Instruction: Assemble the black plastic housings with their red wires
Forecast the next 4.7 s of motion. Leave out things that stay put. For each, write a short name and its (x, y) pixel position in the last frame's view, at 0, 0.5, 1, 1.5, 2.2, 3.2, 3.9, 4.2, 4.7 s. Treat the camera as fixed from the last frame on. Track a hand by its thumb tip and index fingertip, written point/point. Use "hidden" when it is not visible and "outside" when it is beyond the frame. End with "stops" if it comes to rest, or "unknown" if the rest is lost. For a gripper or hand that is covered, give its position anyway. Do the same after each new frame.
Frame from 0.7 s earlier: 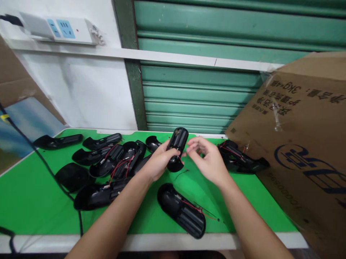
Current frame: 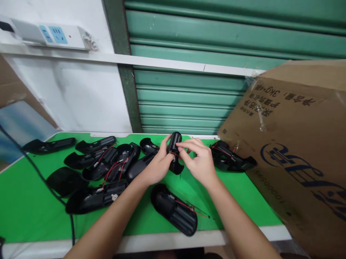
left hand: (174, 153)/(171, 135) (176, 153)/(171, 134) (175, 153)/(176, 134) (174, 152)/(174, 136) (174, 155)/(174, 135) (176, 154)/(179, 139) stops
right hand: (181, 147)/(175, 147) (178, 151)/(178, 135) (178, 150)/(179, 139) (178, 151)/(175, 143) (177, 152)/(176, 147) (180, 156)/(177, 132) (176, 157)/(176, 136) stops

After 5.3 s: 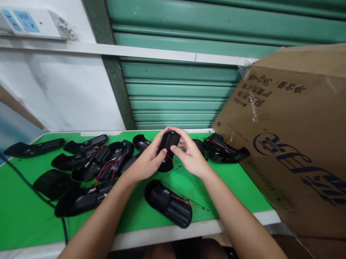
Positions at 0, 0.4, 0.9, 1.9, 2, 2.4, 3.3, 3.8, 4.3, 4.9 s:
black plastic housing with red wire: (168, 150) (169, 152) (169, 151) (161, 144) (162, 144) (160, 143) (164, 141) (179, 150) (185, 152) (183, 156)
left hand: (170, 148)/(169, 127) (171, 151)/(170, 128) (172, 151)/(170, 128) (160, 138)/(163, 133) (159, 137)/(162, 133) (159, 137)/(161, 133) (159, 135)/(165, 132) (165, 149)/(167, 146) (159, 152)/(161, 149) (154, 142)/(159, 138)
right hand: (171, 146)/(169, 129) (171, 147)/(170, 131) (172, 147)/(171, 130) (184, 138)/(183, 126) (183, 139)/(181, 127) (179, 140)/(181, 122) (167, 150)/(169, 133) (183, 146)/(182, 145) (187, 147)/(189, 148) (164, 225)/(160, 187)

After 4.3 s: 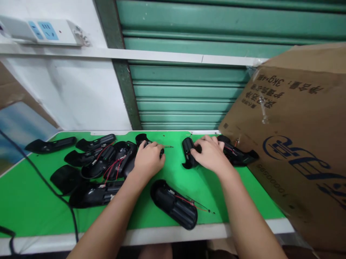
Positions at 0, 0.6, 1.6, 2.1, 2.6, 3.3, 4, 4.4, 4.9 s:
black plastic housing with red wire: (174, 204) (168, 200) (174, 163) (175, 170) (174, 159) (168, 152) stops
left hand: (164, 153)/(166, 150) (160, 143)/(165, 139) (173, 150)/(186, 153) (185, 160)/(186, 162) (174, 146)/(180, 152) (169, 139)/(178, 143) (167, 138)/(172, 143) (167, 138)/(173, 140) (167, 139)/(175, 142)
right hand: (192, 149)/(194, 149) (168, 226)/(165, 187) (184, 132)/(181, 136) (176, 143)/(175, 136) (177, 141)/(174, 142) (169, 145)/(170, 145) (171, 147)/(167, 145) (171, 149)/(170, 129) (172, 148)/(170, 133)

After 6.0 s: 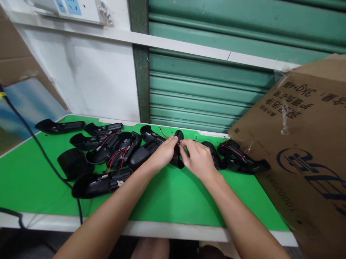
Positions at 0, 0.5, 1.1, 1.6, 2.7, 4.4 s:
black plastic housing with red wire: (178, 150) (179, 146) (189, 147) (191, 148) (191, 147) (202, 143)
left hand: (179, 135)/(183, 140) (178, 137)/(183, 132) (181, 139)/(185, 132) (180, 145)/(187, 139) (184, 146)/(188, 135) unknown
right hand: (183, 146)/(179, 147) (181, 146)/(174, 144) (187, 142)/(191, 122) (185, 148)/(187, 124) (185, 150)/(186, 127) (196, 128)/(202, 117)

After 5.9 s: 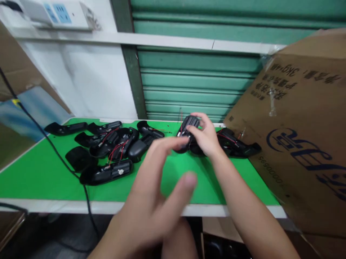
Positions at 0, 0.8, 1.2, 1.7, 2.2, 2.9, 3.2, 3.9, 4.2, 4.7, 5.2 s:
black plastic housing with red wire: (186, 134) (180, 147) (182, 152) stops
black plastic housing with red wire: (150, 132) (150, 132) (149, 131) (155, 118) (184, 109) (177, 136) (179, 149) (172, 128) stops
left hand: (179, 151)/(174, 135) (178, 139)/(178, 136) (178, 137)/(180, 137) (177, 136)/(181, 137) (168, 132)/(169, 139) (176, 131)/(181, 123) (185, 141)/(189, 142) (172, 121)/(176, 121) (172, 121)/(179, 120) unknown
right hand: (187, 126)/(190, 116) (181, 131)/(182, 127) (155, 137)/(152, 130) (156, 124)/(157, 121) (185, 110)/(184, 108) (187, 119)/(186, 116) (181, 120)/(181, 119) (177, 119)/(183, 122) (178, 119)/(179, 118) (176, 127)/(169, 120) (176, 129)/(170, 115)

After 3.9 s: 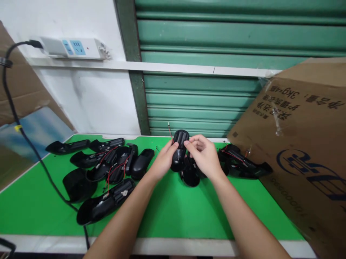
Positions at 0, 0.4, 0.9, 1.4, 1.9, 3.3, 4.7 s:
right hand: (184, 141)/(190, 143) (185, 141)/(185, 139) (182, 149)/(176, 141) (182, 150)/(176, 137) (182, 149)/(176, 141) (182, 154)/(182, 132) (183, 149)/(181, 135)

